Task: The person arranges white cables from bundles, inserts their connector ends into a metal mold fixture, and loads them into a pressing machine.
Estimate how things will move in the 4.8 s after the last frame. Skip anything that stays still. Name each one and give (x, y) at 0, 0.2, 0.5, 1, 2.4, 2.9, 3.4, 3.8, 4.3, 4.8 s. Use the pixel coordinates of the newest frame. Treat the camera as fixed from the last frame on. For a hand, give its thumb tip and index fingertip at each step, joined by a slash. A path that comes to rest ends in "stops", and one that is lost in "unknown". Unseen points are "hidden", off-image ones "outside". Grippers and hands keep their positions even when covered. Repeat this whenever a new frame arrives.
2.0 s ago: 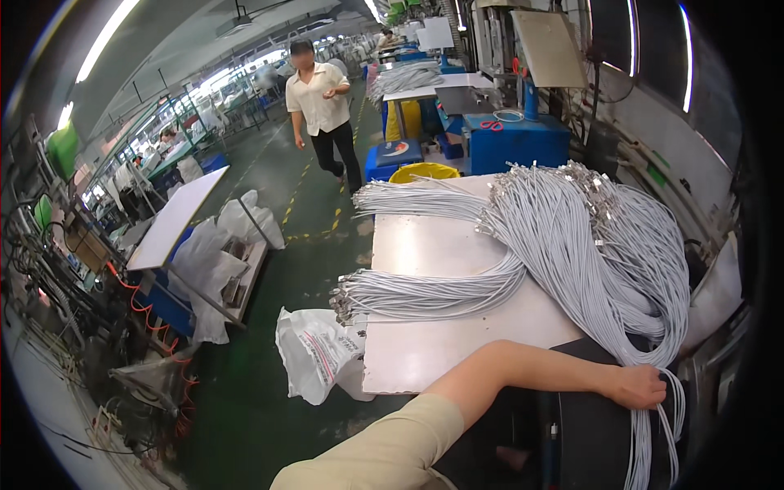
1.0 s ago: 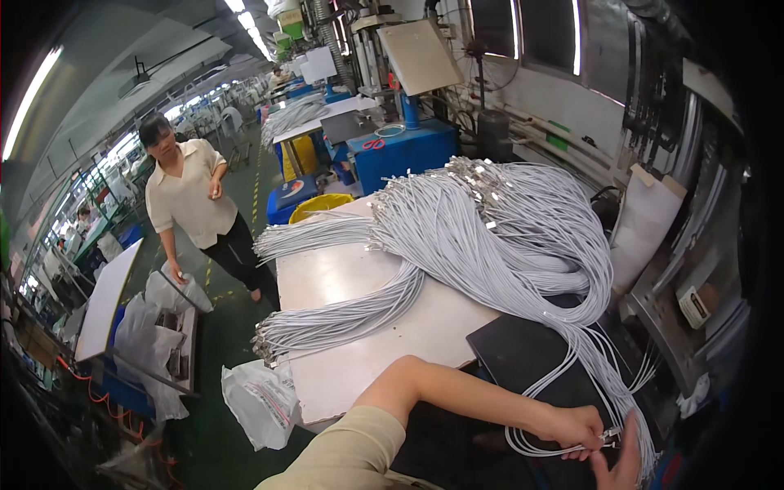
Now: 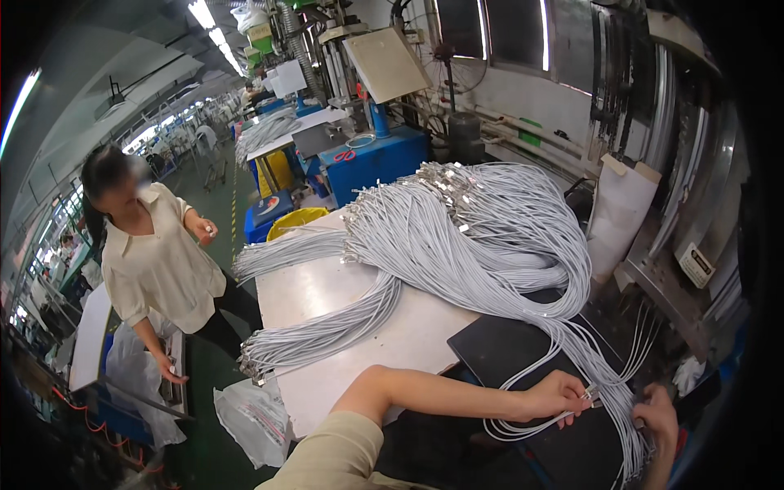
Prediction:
metal mold fixture bar: (644, 402) (643, 406) (613, 381) (594, 386) stops
small bunch of white cables: (529, 430) (531, 430) (532, 432) (527, 429) (524, 431) (526, 431) (523, 430) (527, 433) (553, 424) (559, 418)
left hand: (590, 404)/(581, 408) (590, 405)/(582, 408) (587, 410)/(581, 410) (574, 413)/(574, 410) (578, 395)/(569, 410) (577, 396)/(568, 411) (577, 394)/(566, 409) (579, 392)/(573, 403) (565, 434)/(575, 418) (563, 431)/(564, 424)
right hand: (641, 409)/(645, 398) (636, 406)/(635, 405) (615, 382)/(606, 394) (602, 384)/(585, 396) (585, 413)/(590, 395) (583, 412)/(587, 395) (581, 411)/(588, 391) (586, 410)/(586, 406) (593, 399)/(588, 402) (591, 400)/(590, 397)

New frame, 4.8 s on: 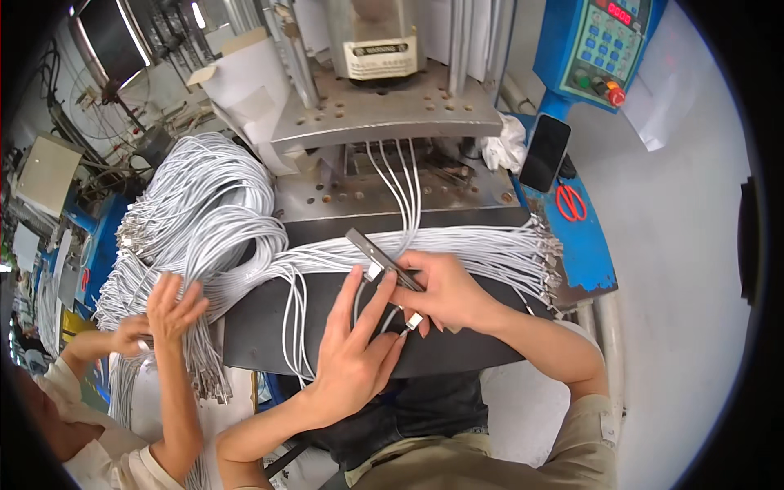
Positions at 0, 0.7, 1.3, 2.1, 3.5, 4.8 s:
metal mold fixture bar: (388, 265) (486, 200) (474, 205) (459, 211) (466, 213) hidden
small bunch of white cables: (385, 323) (429, 308) (430, 313) (430, 313) (445, 229) (403, 219)
small bunch of white cables: (408, 202) (408, 202) (411, 173) (331, 291) (257, 330) hidden
left hand: (393, 340)/(384, 336) (387, 231)/(359, 206) (424, 183)/(425, 189) (345, 295)/(348, 308) (476, 284)/(469, 251) (422, 197)/(388, 141)
right hand: (386, 291)/(390, 282) (478, 208)/(487, 200) (458, 127)/(457, 112) (380, 175)/(412, 161) (497, 230)/(504, 226) (404, 171)/(399, 144)

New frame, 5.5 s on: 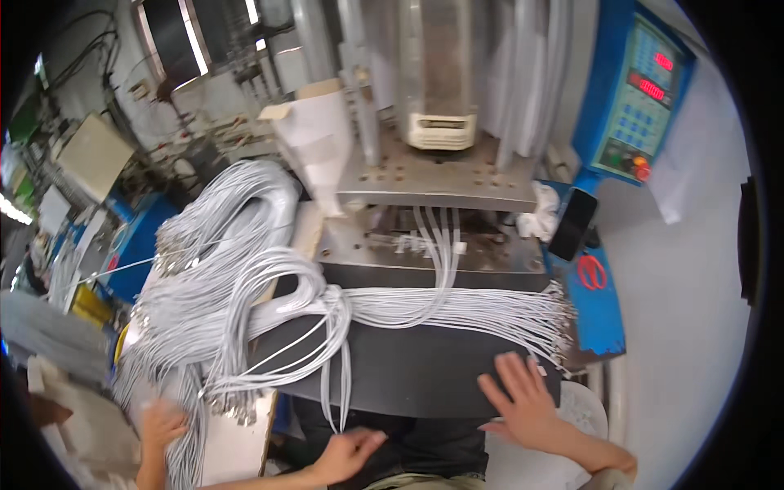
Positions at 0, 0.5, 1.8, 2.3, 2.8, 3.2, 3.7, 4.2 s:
left hand: (373, 432)/(381, 434) (353, 399)/(374, 420) (418, 436)/(415, 453) (429, 436)/(425, 451) (443, 453)/(438, 462) (426, 465)/(430, 462) stops
right hand: (489, 427)/(481, 382) (505, 405)/(490, 370) (569, 448)/(580, 381) unknown

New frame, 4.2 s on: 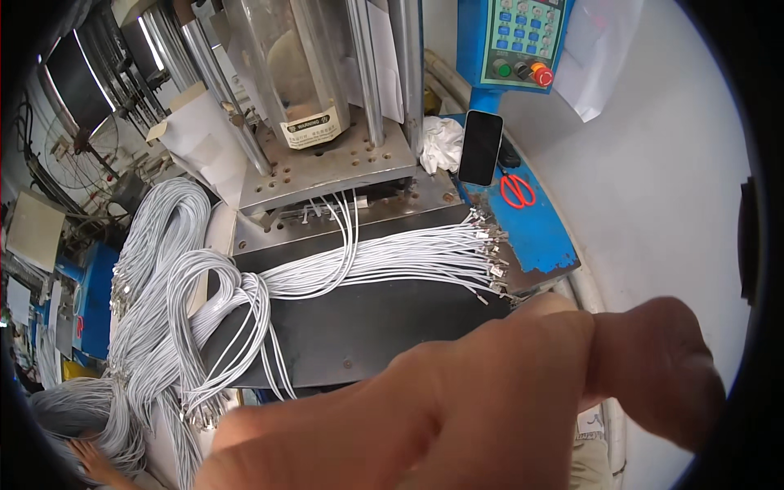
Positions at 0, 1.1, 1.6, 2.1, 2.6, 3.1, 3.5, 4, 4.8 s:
metal mold fixture bar: (328, 206) (328, 206) (328, 206) (349, 219) (335, 224) stops
small bunch of white cables: (349, 243) (349, 243) (321, 232) (309, 222) (300, 228) (352, 226) stops
small bunch of white cables: hidden hidden hidden hidden hidden (322, 256) (353, 243) (366, 245) (354, 347)
white plastic molding sprue: (317, 208) (317, 208) (317, 208) (317, 208) (355, 233) hidden hidden hidden hidden
left hand: (400, 423)/(403, 425) (383, 411)/(385, 406) (361, 312)/(372, 284) (304, 273)/(308, 263) (311, 266)/(303, 262) (304, 265)/(302, 255) (291, 275)/(288, 266) (282, 280)/(272, 271) (370, 322)/(378, 320)
right hand: (609, 292)/(435, 415) (413, 366)/(392, 304) (343, 238)/(333, 230) (382, 211)/(385, 202) (379, 224)/(384, 220) (346, 264)/(343, 246) (426, 236)/(426, 227) (456, 225)/(455, 212) (389, 301)/(357, 271)

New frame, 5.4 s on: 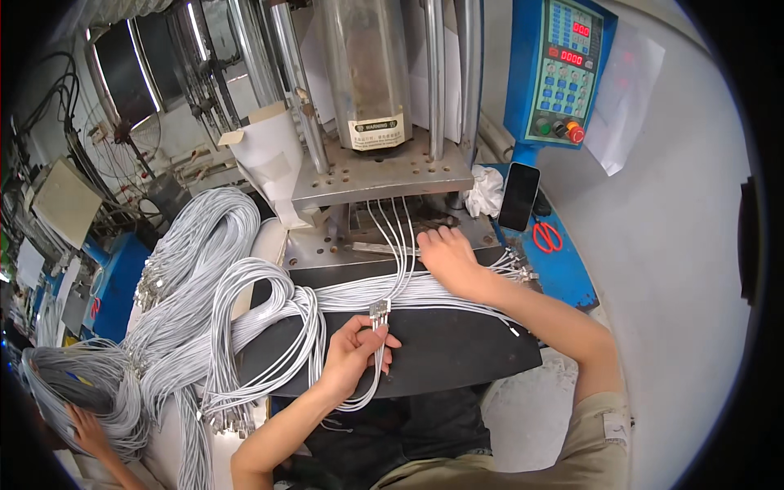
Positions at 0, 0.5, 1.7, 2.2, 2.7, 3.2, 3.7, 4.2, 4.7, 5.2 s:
metal mold fixture bar: (392, 249) (430, 274) (393, 298) (396, 283) (390, 278) (388, 280) (394, 294) (445, 241) (440, 246) (440, 246)
small bunch of white cables: (403, 255) (403, 255) (403, 255) (403, 255) (403, 255) (403, 255) (403, 255) (403, 255) (389, 244) (369, 244)
small bunch of white cables: (377, 367) (374, 375) (383, 387) (380, 380) (382, 377) (387, 380) (392, 377) (439, 312) (430, 320) (430, 320)
left hand: (384, 327)/(384, 328) (392, 336)/(391, 339) (386, 338)/(392, 344) (374, 329)/(386, 336) (379, 328)/(389, 337) (383, 334)/(397, 343) (385, 334)/(396, 345) (393, 263)/(385, 258) (390, 247)/(399, 256) (371, 247)/(381, 261)
right hand: (432, 255)/(430, 243) (420, 284)/(423, 289) (399, 340)/(400, 315) (399, 321)/(409, 304) (403, 321)/(410, 304) (402, 323)/(408, 309) (406, 335)/(408, 318) (457, 249)/(467, 247) (414, 183)/(410, 171) (414, 190)/(415, 191)

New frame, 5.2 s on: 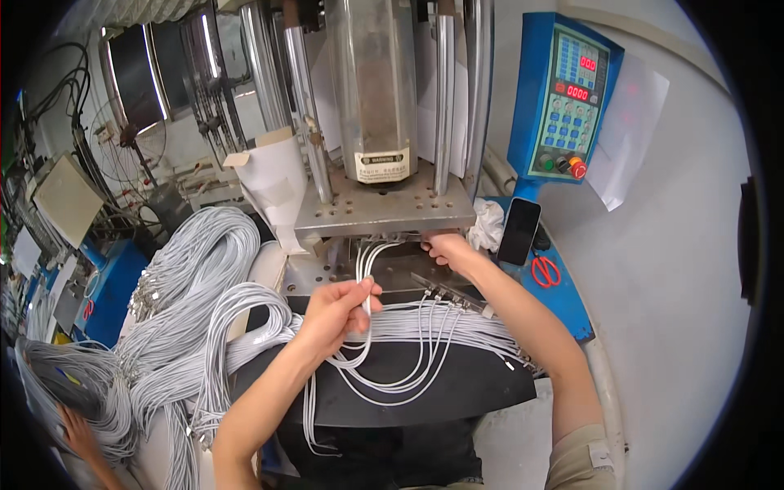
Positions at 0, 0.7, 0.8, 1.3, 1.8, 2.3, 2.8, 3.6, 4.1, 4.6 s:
metal mold fixture bar: (394, 238) (355, 273) stops
metal mold fixture bar: (451, 294) (451, 294) (451, 294) (427, 286) hidden hidden hidden hidden hidden hidden
small bunch of white cables: (365, 276) (262, 332) (254, 335) (254, 335) (254, 335) (254, 335) (254, 335) hidden hidden hidden
small bunch of white cables: (429, 355) (429, 355) (429, 355) (444, 312) (401, 297) (403, 298) (394, 278) stops
left hand: (366, 279)/(376, 293) (209, 319)/(237, 352) (239, 327)/(264, 367) (458, 349)/(445, 337) (418, 269)/(400, 272) (410, 280)/(396, 259) (397, 463)/(397, 457) (327, 425)/(347, 437) (331, 417)/(351, 431) (329, 414)/(351, 431)
right hand: (412, 221)/(413, 221) (406, 277)/(417, 265) (442, 289)/(453, 279) (486, 279)/(495, 292) (416, 202)/(412, 192) (406, 251)/(393, 228) (432, 389)/(415, 342) (485, 405)/(459, 371) stops

